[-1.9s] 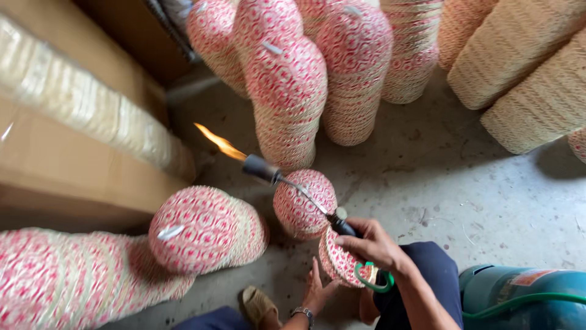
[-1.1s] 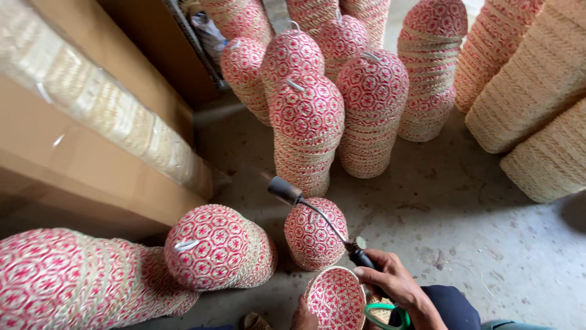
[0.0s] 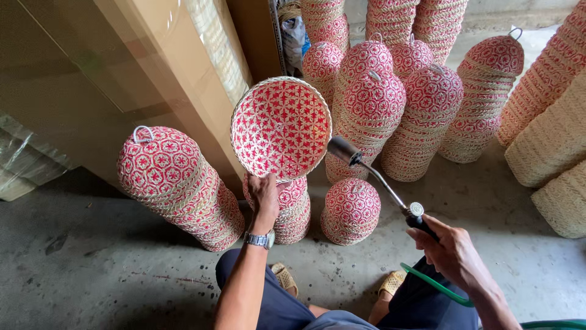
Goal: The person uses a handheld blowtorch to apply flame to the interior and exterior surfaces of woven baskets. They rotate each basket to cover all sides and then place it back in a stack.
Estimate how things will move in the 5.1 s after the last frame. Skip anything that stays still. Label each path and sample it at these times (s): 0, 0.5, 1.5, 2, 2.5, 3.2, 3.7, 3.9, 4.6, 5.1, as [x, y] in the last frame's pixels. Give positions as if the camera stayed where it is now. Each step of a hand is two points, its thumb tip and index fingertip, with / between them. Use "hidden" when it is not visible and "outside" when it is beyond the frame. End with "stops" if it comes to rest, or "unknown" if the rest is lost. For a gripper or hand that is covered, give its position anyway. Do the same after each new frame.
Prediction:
handheld gas blowtorch: [385, 185] [390, 177] [400, 147] [363, 171] [352, 197] [353, 197] [333, 192] [339, 197] [360, 194] [354, 195]
red-patterned woven dome basket: [280, 129] [287, 139] [326, 167] [336, 241] [322, 178] [288, 152] [291, 157] [285, 157] [264, 151] [288, 155]
left hand: [273, 174]/[262, 166] [269, 182]/[264, 178] [322, 209]/[322, 195] [314, 220]/[307, 193] [289, 201]/[291, 194] [277, 192]/[273, 185] [284, 198]/[271, 193] [279, 197]/[274, 197] [259, 193]/[252, 180] [270, 191]/[262, 188]
right hand: [410, 234]/[412, 226] [414, 222]/[416, 227] [379, 191]/[384, 195] [379, 219]/[386, 214] [384, 232]/[386, 222] [373, 234]/[380, 224] [353, 228]/[359, 219] [362, 233]/[370, 229] [382, 228]/[387, 214] [374, 230]/[375, 221]

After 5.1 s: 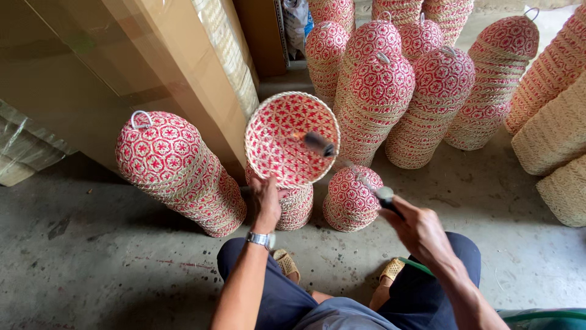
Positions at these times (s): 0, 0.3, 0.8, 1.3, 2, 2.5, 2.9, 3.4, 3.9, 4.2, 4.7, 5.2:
handheld gas blowtorch: [362, 180] [389, 182] [384, 177] [377, 185] [391, 186] [367, 190] [362, 182] [364, 173] [356, 184] [353, 184] [353, 186] [357, 176]
red-patterned woven dome basket: [292, 139] [288, 140] [288, 145] [307, 157] [281, 161] [275, 159] [273, 157] [249, 167] [236, 163] [231, 160] [233, 144] [234, 143]
left hand: [274, 177]/[266, 174] [258, 162]/[253, 162] [253, 155]/[249, 170] [268, 159]/[265, 172] [244, 144]/[245, 129] [259, 143]/[259, 121] [261, 150]/[259, 131] [207, 151]/[211, 145] [171, 152]/[184, 148] [167, 159]/[184, 145] [178, 161]/[193, 144] [180, 156]/[193, 146]
right hand: [383, 215]/[384, 206] [407, 224]/[410, 219] [407, 214]/[407, 212] [399, 227]/[401, 225] [427, 223]/[429, 239] [405, 222]/[409, 240] [393, 218]/[400, 237] [401, 206]/[404, 225] [400, 213]/[405, 231] [396, 213]/[400, 232] [391, 218]/[396, 235] [394, 216]/[399, 230]

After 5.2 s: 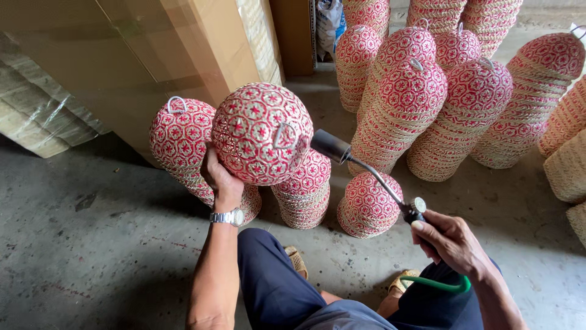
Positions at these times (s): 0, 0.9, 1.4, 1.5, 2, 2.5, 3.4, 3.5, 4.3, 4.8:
handheld gas blowtorch: [381, 180] [354, 170] [386, 185] [398, 178] [370, 164] [404, 172] [375, 155] [373, 173] [436, 174] [412, 169]
red-patterned woven dome basket: [262, 134] [282, 136] [270, 128] [272, 131] [293, 138] [275, 138] [300, 142] [291, 132] [295, 153] [300, 154]
left hand: [210, 141]/[223, 133] [246, 149]/[255, 148] [222, 145]/[229, 132] [221, 144]/[226, 132] [255, 136]/[262, 130] [226, 142]/[230, 135] [257, 143]/[264, 135] [247, 139]/[253, 128] [261, 165]/[264, 160] [310, 165]/[278, 143]
right hand: [415, 224]/[418, 239] [393, 208]/[395, 213] [424, 220]/[427, 236] [435, 214]/[437, 232] [418, 198]/[429, 211] [443, 205]/[455, 220] [419, 187]/[428, 202] [419, 201]/[429, 216] [455, 219]/[449, 223] [435, 213]/[429, 220]

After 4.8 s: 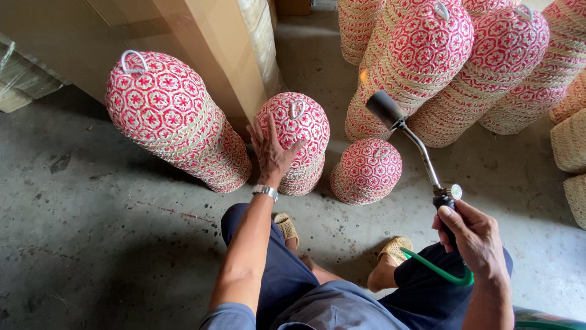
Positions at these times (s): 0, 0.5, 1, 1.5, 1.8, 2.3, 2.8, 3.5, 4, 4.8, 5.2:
handheld gas blowtorch: [424, 154] [421, 163] [410, 143] [422, 141] [472, 148] [485, 145] [498, 168] [475, 167] [463, 197] [474, 167] [536, 175]
red-patterned woven dome basket: [292, 128] [292, 120] [279, 123] stops
red-patterned woven dome basket: [371, 165] [371, 165] [371, 165] [371, 165] [361, 174] [366, 179] [372, 173] [327, 172] [291, 157] [328, 176] [320, 149]
nested pair of red-patterned woven baskets: hidden hidden hidden hidden hidden hidden [424, 197] [384, 202] [347, 174] [395, 197] [419, 176]
short stack of red-patterned woven baskets: [358, 191] [358, 191] [358, 191] [358, 191] [358, 191] [383, 204] [434, 202] [422, 213] [389, 223] hidden hidden
left hand: [304, 141]/[266, 114] [297, 130]/[263, 103] [312, 170]/[295, 149] [371, 188]/[370, 173] [377, 172]/[373, 154] [373, 162]/[372, 159] [364, 152]/[365, 149] [286, 151]/[289, 145] [248, 155]/[253, 151] [284, 162]/[288, 159] [268, 158]/[273, 155]
right hand: [444, 208]/[436, 214] [438, 209]/[431, 216] [422, 190]/[419, 201] [422, 191]/[421, 192] [445, 193]/[444, 185] [459, 190]/[457, 187] [465, 205]/[461, 204] [423, 210]/[432, 206] [419, 226]/[427, 227] [414, 213]/[416, 205] [449, 209]/[452, 203]

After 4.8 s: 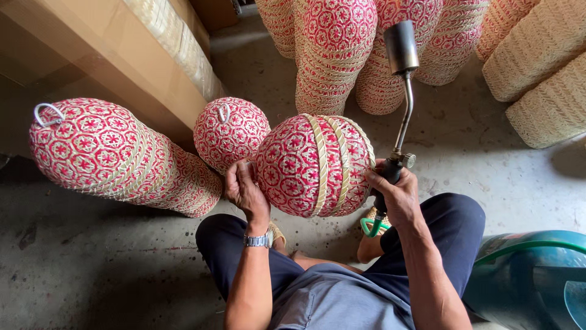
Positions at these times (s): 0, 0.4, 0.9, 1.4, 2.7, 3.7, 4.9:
handheld gas blowtorch: [406, 116] [457, 107] [393, 132] [345, 164] [360, 134] [363, 142] [361, 145]
red-patterned woven dome basket: [291, 166] [277, 144] [256, 150] [224, 117] [254, 149] [240, 142] [230, 115]
nested pair of red-patterned woven baskets: [348, 165] [358, 139] [311, 215] stops
left hand: [241, 165]/[245, 161] [227, 166]/[231, 162] [226, 159]/[231, 155] [200, 125]/[208, 121] [214, 134]/[225, 131] [193, 103]/[198, 104] [196, 123]/[207, 121]
right hand: [370, 174]/[371, 166] [400, 161]/[401, 155] [377, 176]/[389, 166] [373, 197]/[384, 207] [391, 165]/[405, 185] [406, 171]/[428, 188] [396, 180]/[413, 195]

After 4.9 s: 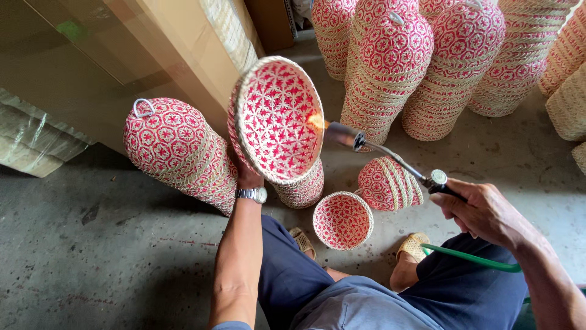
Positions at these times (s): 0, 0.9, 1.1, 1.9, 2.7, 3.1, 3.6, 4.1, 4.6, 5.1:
handheld gas blowtorch: [397, 160] [377, 168] [360, 159] [402, 153] [387, 166] [382, 132] [397, 120] [425, 106] [456, 118] [413, 134]
red-patterned woven dome basket: [277, 121] [310, 150] [313, 150] [303, 160] [275, 134] [297, 156] [343, 186] [359, 161] [312, 100] [291, 108]
left hand: [247, 125]/[256, 124] [284, 146]/[293, 146] [285, 147]/[294, 147] [274, 155]/[284, 155] [247, 144]/[254, 141] [253, 147]/[261, 142] [320, 182]/[330, 179] [360, 221]/[347, 189] [313, 136]/[306, 140] [260, 127]/[263, 120]
right hand: [430, 197]/[446, 214] [406, 194]/[415, 188] [393, 194]/[399, 187] [430, 189]/[444, 203] [423, 205]/[435, 223] [418, 176]/[421, 193] [393, 168]/[402, 176] [411, 159]/[415, 165] [473, 172]/[468, 189] [451, 176]/[464, 196]

